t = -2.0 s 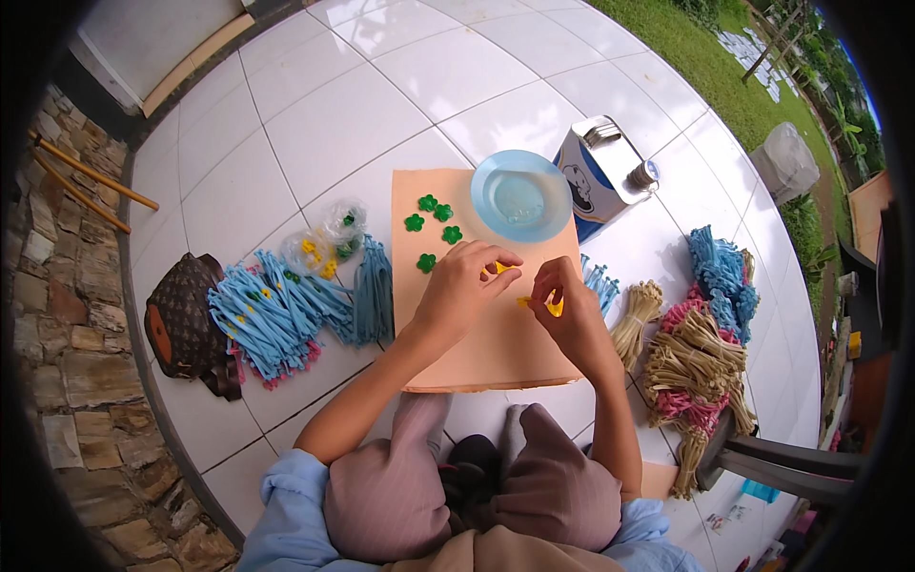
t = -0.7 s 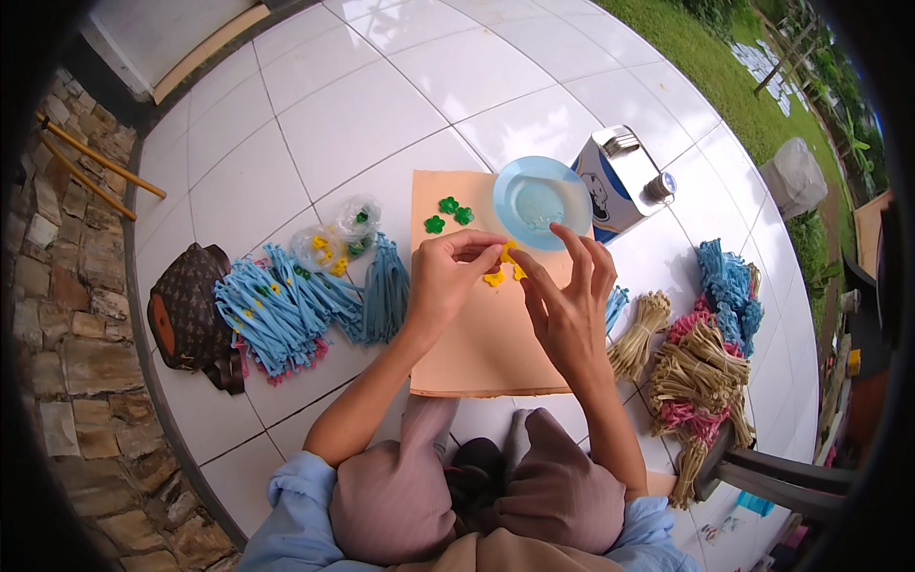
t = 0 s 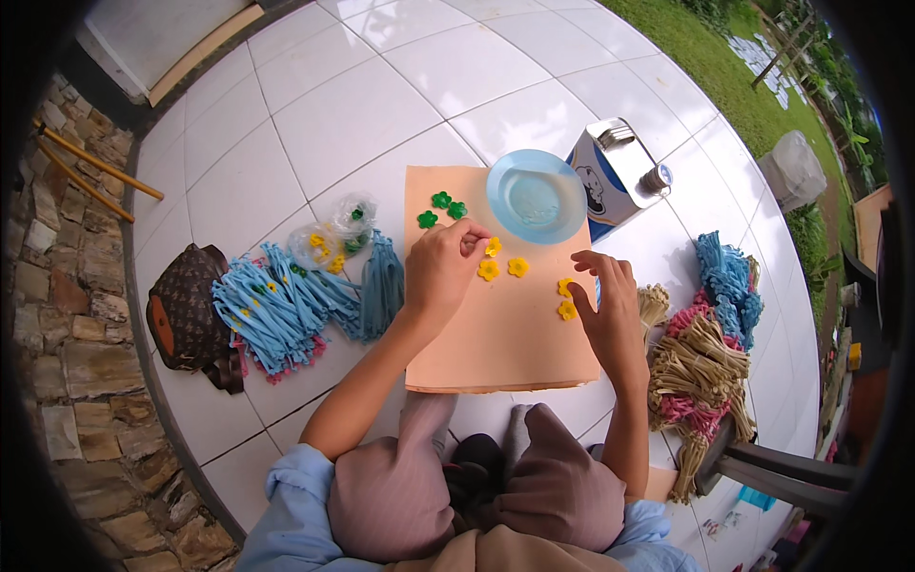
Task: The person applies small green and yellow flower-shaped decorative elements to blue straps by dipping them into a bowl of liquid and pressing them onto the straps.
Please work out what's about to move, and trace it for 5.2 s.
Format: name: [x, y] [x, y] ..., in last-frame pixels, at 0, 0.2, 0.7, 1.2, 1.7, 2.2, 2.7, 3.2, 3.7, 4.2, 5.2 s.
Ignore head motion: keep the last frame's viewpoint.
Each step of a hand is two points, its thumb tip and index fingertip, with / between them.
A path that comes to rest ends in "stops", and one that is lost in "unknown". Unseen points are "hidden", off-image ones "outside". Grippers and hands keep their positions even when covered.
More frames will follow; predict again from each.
yellow plastic flower: [566, 287] [566, 287] [555, 279] [508, 243] [508, 242] [509, 242] [466, 267] stops
yellow plastic flower: [568, 309] [568, 309] [568, 309] [568, 309] [568, 309] [568, 309] [568, 309] [534, 283] [499, 257] stops
left hand: [484, 241]/[482, 237] [485, 242]/[482, 238] [534, 278]/[535, 268] [500, 252]/[495, 239] [495, 244]/[498, 232] [499, 244]/[502, 231] [457, 265]/[454, 260] [457, 261]/[452, 253] [499, 262]/[494, 256] [493, 258]/[492, 249] [492, 264]/[493, 251]
right hand: [578, 286]/[584, 257] [581, 294]/[582, 267] [566, 279]/[580, 259] [564, 234]/[542, 218] [565, 252]/[544, 225] [553, 266]/[530, 243] [569, 304]/[576, 269] [565, 306]/[567, 278] [564, 245]/[553, 218] [572, 245]/[549, 215] [559, 278]/[538, 246]

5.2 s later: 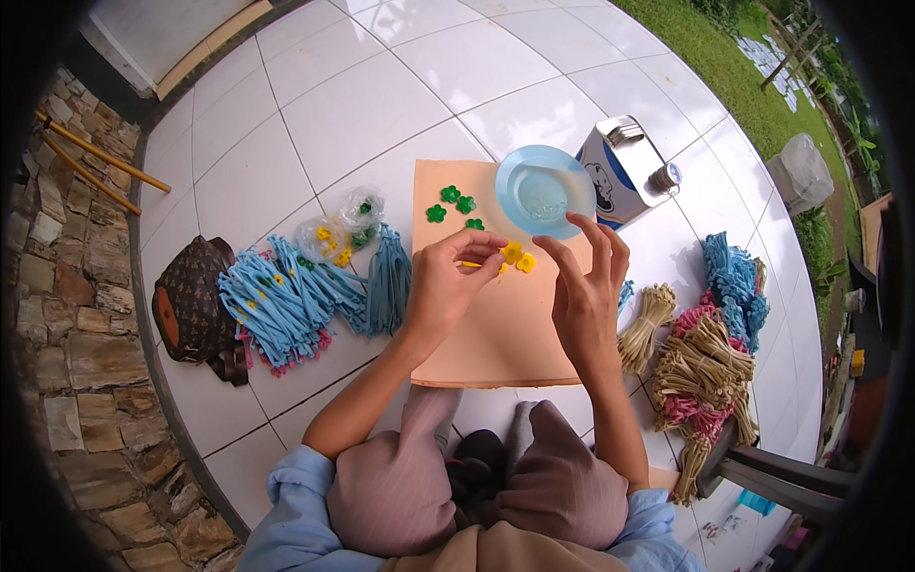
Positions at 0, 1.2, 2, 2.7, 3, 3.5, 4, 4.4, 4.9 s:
yellow plastic flower: [512, 253] hidden [516, 293] stops
pair of light blue straps: hidden hidden hidden hidden [335, 287] [347, 152] [489, 295] [381, 282] [450, 292]
left hand: [500, 259]/[502, 246] [331, 309]/[330, 331] [363, 287]/[361, 283] [381, 276]/[380, 272] [333, 280]/[325, 265] [323, 187]/[319, 146] [467, 316]/[453, 286] [371, 226]/[415, 250] [436, 302]/[429, 346]
right hand: [567, 275]/[547, 242] [399, 318]/[400, 308] [385, 295]/[383, 278] [385, 282]/[410, 258] [342, 267]/[368, 229] [396, 123]/[368, 54] [598, 283]/[679, 168] [574, 273]/[654, 176] [569, 253]/[624, 164]

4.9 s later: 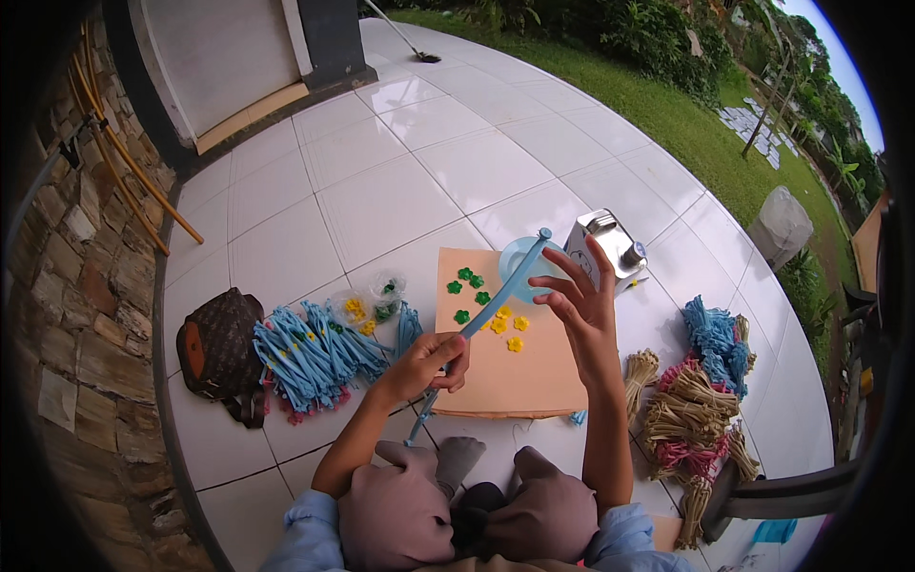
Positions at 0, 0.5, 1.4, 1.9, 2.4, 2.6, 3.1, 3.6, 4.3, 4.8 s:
green plastic flower: [462, 316] [462, 316] [462, 316] [463, 322] [466, 340] [469, 345] [469, 347] [532, 303] [486, 322] [483, 323]
pair of light blue straps: [469, 330] [491, 344] [427, 318] [421, 324] [425, 324] [427, 324] [435, 329] [461, 329] [469, 335] [472, 337]
left hand: [459, 335]/[451, 372] [473, 350]/[468, 376] [421, 318]/[423, 343] [439, 317]/[438, 327] [462, 331]/[438, 326] [465, 337]/[432, 333] [462, 330]/[439, 338] [451, 325]/[453, 359] [461, 334]/[471, 324] [465, 337]/[475, 325]
right hand: [547, 296]/[585, 240] [564, 297]/[616, 249] [488, 324]/[490, 292] [467, 334]/[469, 292] [480, 356]/[482, 329] [482, 360]/[481, 347] [481, 355]/[503, 334] [541, 307]/[536, 301] [496, 323]/[514, 308] [493, 323]/[516, 307]

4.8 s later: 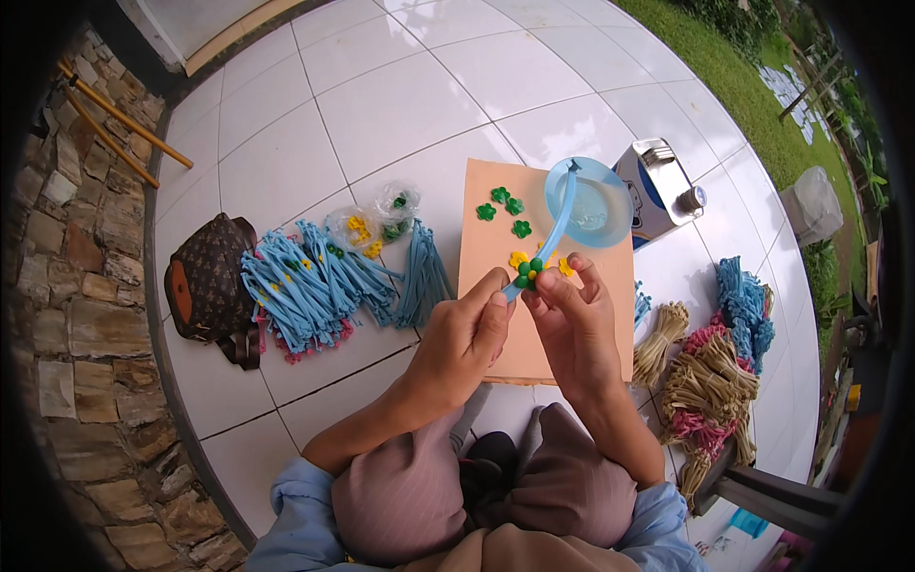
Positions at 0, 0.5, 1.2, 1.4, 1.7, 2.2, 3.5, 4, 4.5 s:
green plastic flower: [529, 273] [531, 275] [514, 273] [510, 262] [451, 228] [218, 158] hidden hidden hidden
pair of light blue straps: [512, 290] [515, 294] [492, 303] [483, 299] [414, 277] [251, 197] [396, 265] [486, 305] [480, 281]
left hand: [505, 293]/[514, 270] [503, 293]/[516, 302] [478, 277]/[507, 323] [471, 289]/[515, 297] [403, 289]/[454, 264] [245, 193]/[266, 147] [389, 268]/[363, 248] [455, 301]/[462, 282] [507, 294]/[477, 272]
right hand: [547, 278]/[571, 252] [549, 276]/[574, 250] [519, 257]/[597, 198] [515, 241]/[585, 180] [475, 186]/[524, 121] [435, 210]/[467, 129] [606, 224]/[559, 169] [587, 320]/[668, 237] [624, 292]/[700, 255]

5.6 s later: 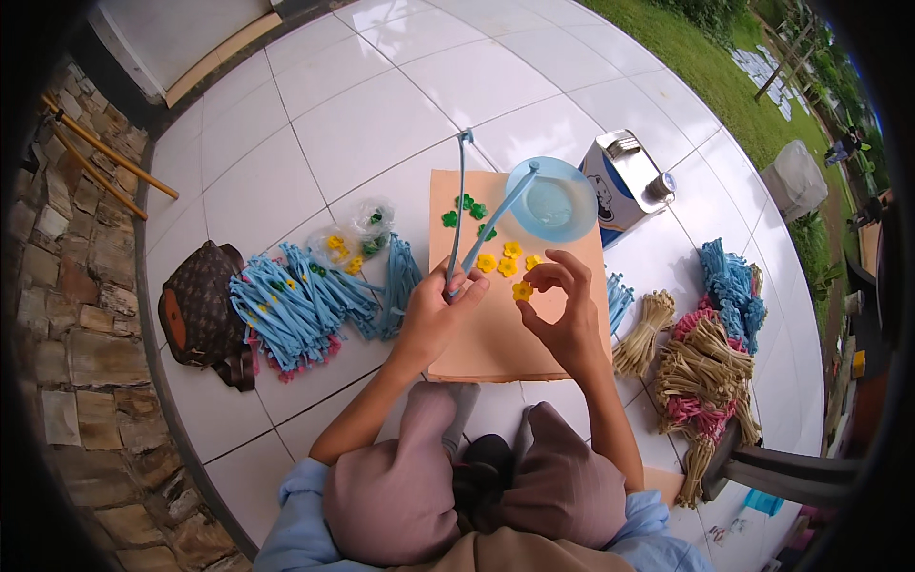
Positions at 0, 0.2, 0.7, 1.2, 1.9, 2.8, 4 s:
yellow plastic flower: [522, 290] [506, 300] [501, 294] [536, 288] [527, 262] [512, 256] [510, 252]
pair of light blue straps: [457, 282] [457, 282] [455, 283] [463, 274] [479, 280] [468, 294] [468, 285]
left hand: [482, 280]/[450, 291] [488, 291]/[450, 291] [490, 287]/[447, 290] [473, 265]/[472, 266] [490, 273]/[478, 271] [492, 279]/[455, 314] [487, 276]/[453, 313]
right hand: [524, 302]/[547, 255] [509, 312]/[531, 268] [511, 313]/[511, 293] [539, 296]/[584, 274] [533, 270]/[569, 249] [525, 264]/[565, 248] [495, 252]/[581, 195]

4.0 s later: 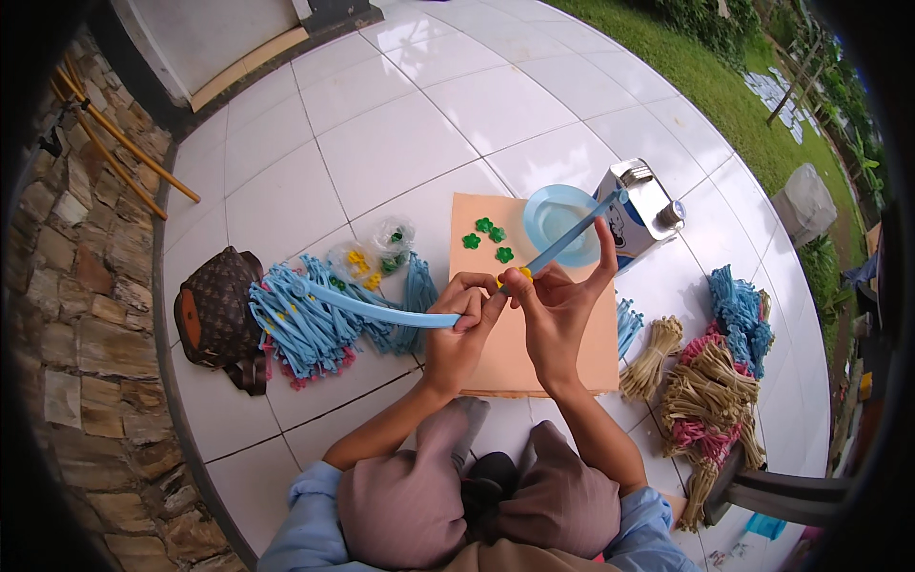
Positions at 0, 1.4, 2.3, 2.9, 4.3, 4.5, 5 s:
pair of light blue straps: [483, 303] [316, 282] hidden hidden hidden hidden hidden
pair of light blue straps: hidden hidden hidden hidden [383, 100] [363, 93] [436, 149]
left hand: [501, 295]/[468, 329] [298, 286]/[279, 267] [405, 270]/[401, 264] [428, 281]/[418, 273] [372, 111]/[363, 101] [367, 88]/[349, 117] [448, 137]/[416, 199]
right hand: [509, 272]/[590, 221] [323, 315]/[332, 265] [422, 288]/[417, 270] [431, 296]/[424, 270] [545, 135]/outside [541, 133]/outside [499, 8]/outside

